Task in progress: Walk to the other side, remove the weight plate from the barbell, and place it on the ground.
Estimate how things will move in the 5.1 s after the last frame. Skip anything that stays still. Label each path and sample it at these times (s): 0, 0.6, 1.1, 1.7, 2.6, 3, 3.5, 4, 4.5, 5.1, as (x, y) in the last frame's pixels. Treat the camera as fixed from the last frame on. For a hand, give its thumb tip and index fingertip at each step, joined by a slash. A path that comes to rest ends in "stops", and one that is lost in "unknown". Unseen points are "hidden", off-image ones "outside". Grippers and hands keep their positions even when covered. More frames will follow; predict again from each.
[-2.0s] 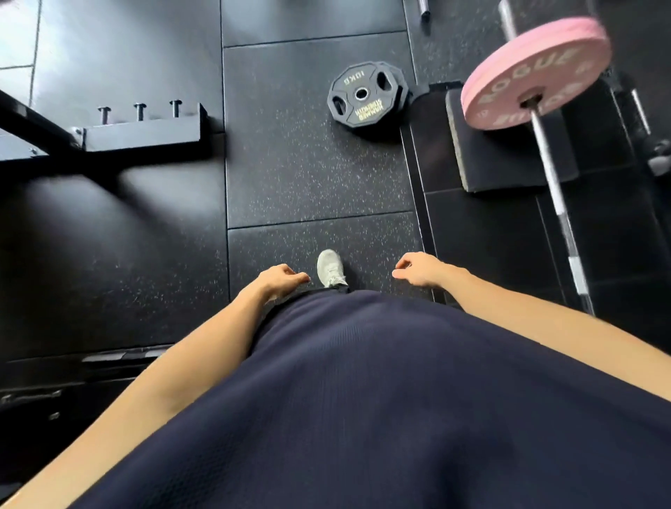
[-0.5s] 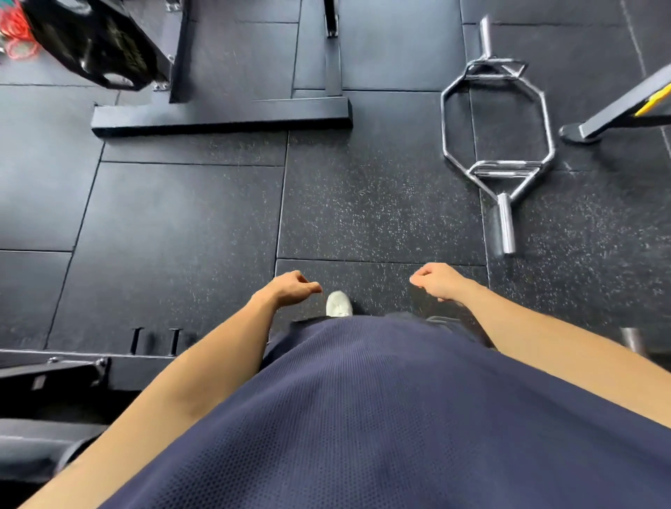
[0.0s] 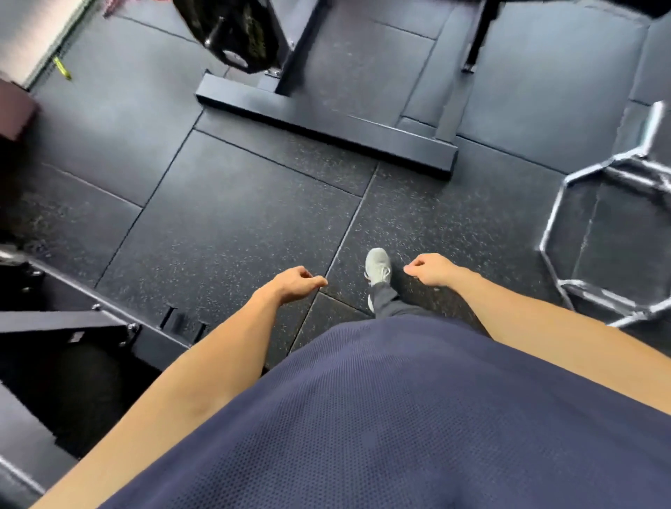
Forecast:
left hand: (327, 275)/(311, 277) (263, 162)/(258, 183) (180, 56)/(179, 81) (130, 26)/(138, 51) (117, 102)/(137, 124) outside/(6, 141) outside unknown
right hand: (400, 262)/(405, 266) (319, 118)/(324, 124) (237, 27)/(245, 33) outside (76, 67)/(73, 82) outside outside unknown

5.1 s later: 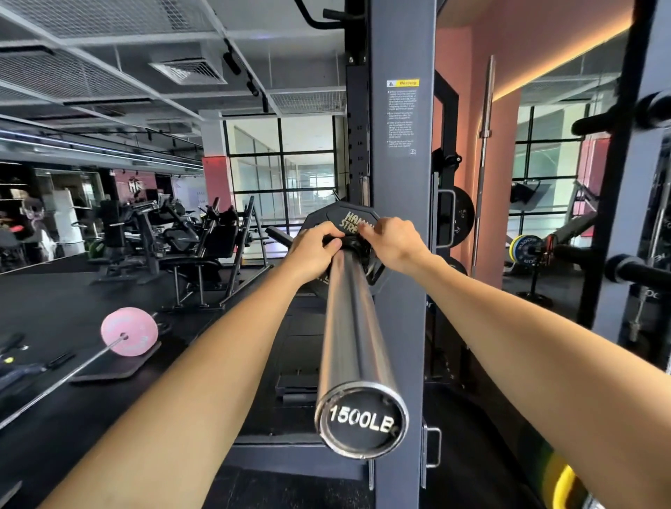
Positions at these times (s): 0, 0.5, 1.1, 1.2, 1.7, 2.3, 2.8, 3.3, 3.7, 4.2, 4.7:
black barbell collar clamp: (352, 247) (353, 250) (363, 272) (361, 277) (370, 403) hidden outside (108, 401) (169, 367) (203, 407) (211, 432)
left hand: (338, 241)/(344, 237) (333, 242)/(338, 244) (327, 267)/(334, 269) (326, 275)/(334, 277) (321, 338)/(334, 343) unknown
right hand: (361, 225)/(379, 247) (387, 249)/(379, 263) (401, 282)/(402, 300) (403, 291)/(409, 310) (413, 382)/(426, 389) unknown

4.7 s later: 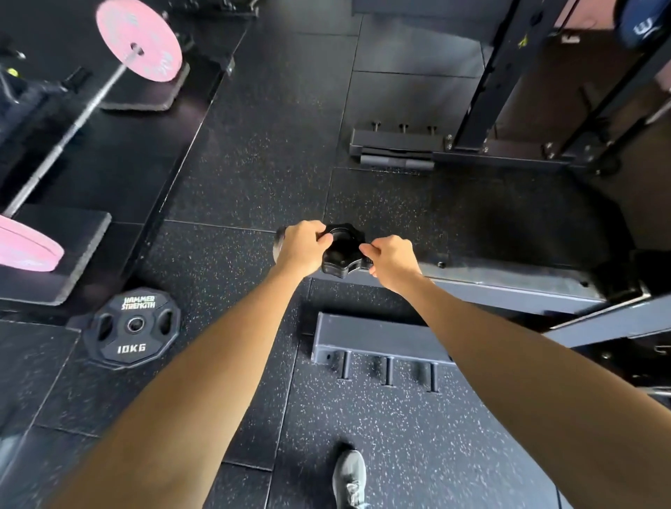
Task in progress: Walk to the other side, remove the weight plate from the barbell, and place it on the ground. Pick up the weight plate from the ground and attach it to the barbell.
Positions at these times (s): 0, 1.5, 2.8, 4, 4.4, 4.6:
black barbell collar clamp: (344, 250) (382, 350) stops

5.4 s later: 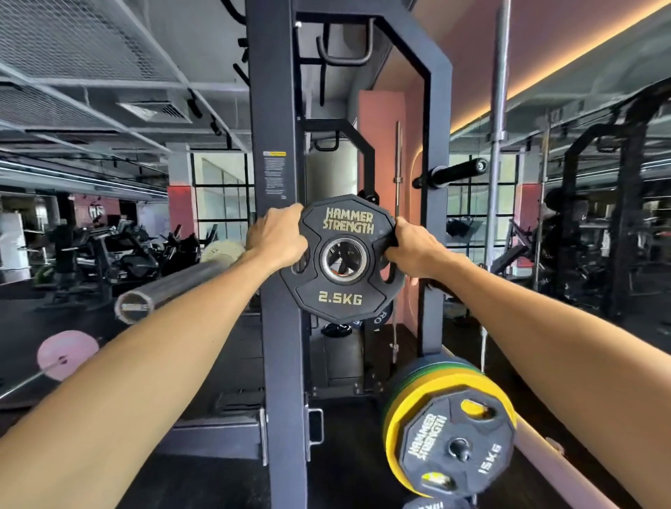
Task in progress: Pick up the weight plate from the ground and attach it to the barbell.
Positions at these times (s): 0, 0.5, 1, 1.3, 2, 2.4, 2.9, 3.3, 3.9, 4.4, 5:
black 2.5 kg Hammer Strength plate: (344, 259) (425, 243) (473, 233) (497, 218) (479, 166) (453, 173) (442, 178) stops
left hand: (289, 235)/(302, 221) (381, 226)/(385, 218) (437, 218)/(440, 209) (461, 205)/(463, 198) (451, 150)/(455, 149) (428, 163)/(428, 156) (418, 167)/(417, 159) (430, 201)/(415, 199) (395, 229)/(374, 210) (314, 243)/(272, 219) (125, 259)/(78, 229)
right hand: (393, 251)/(395, 238) (459, 237)/(463, 227) (504, 227)/(508, 221) (524, 212)/(523, 205) (503, 161)/(502, 156) (474, 168)/(474, 163) (460, 171)/(464, 167) (464, 196)/(466, 194) (425, 234)/(418, 219) (345, 248)/(336, 228) (185, 243)/(186, 230)

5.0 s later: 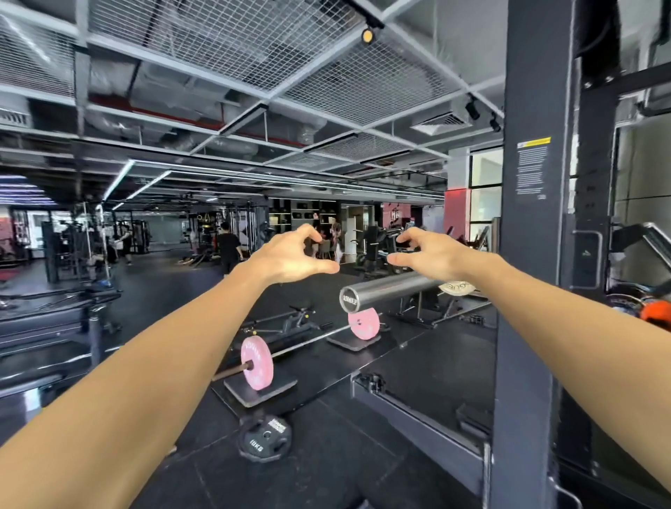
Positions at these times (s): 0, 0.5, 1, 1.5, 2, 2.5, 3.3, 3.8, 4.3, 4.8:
small cream Rogue 0.5 kg plate: (457, 283) (457, 283) (457, 283) (456, 269) (446, 272) (401, 285) (342, 287) (468, 283) outside outside
left hand: (339, 263)/(321, 238) (376, 246)/(365, 230) (418, 258)/(417, 243) (443, 259)/(447, 255) (435, 264)/(437, 262) (394, 272)/(399, 269) (344, 268)/(342, 267) (461, 259)/(458, 256) outside outside
right hand: (385, 253)/(395, 240) (409, 248)/(419, 238) (459, 268)/(477, 260) (466, 263)/(479, 266) (461, 265)/(464, 270) (419, 276)/(420, 281) (372, 279)/(374, 285) (524, 270)/(534, 276) outside outside

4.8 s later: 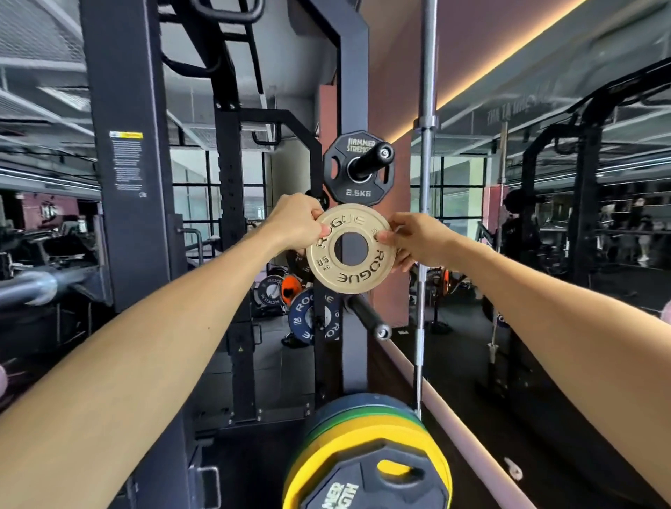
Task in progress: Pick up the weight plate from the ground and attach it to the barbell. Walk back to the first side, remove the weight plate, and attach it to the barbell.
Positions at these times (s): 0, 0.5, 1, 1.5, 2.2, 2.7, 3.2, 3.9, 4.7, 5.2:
small cream Rogue 0.5 kg plate: (351, 249) (396, 178) (387, 154) (367, 167) (370, 168) (382, 171) hidden hidden hidden hidden
left hand: (330, 228)/(327, 226) (368, 157)/(365, 155) (363, 134)/(361, 132) (349, 152)/(337, 151) (346, 196)/(339, 181) (349, 273)/(327, 260) (309, 440)/(277, 427) outside unknown
right hand: (380, 234)/(384, 238) (417, 167)/(422, 175) (405, 142)/(413, 148) (381, 159)/(393, 173) (382, 187)/(388, 187) (372, 276)/(371, 264) (324, 431)/(319, 409) outside outside unknown

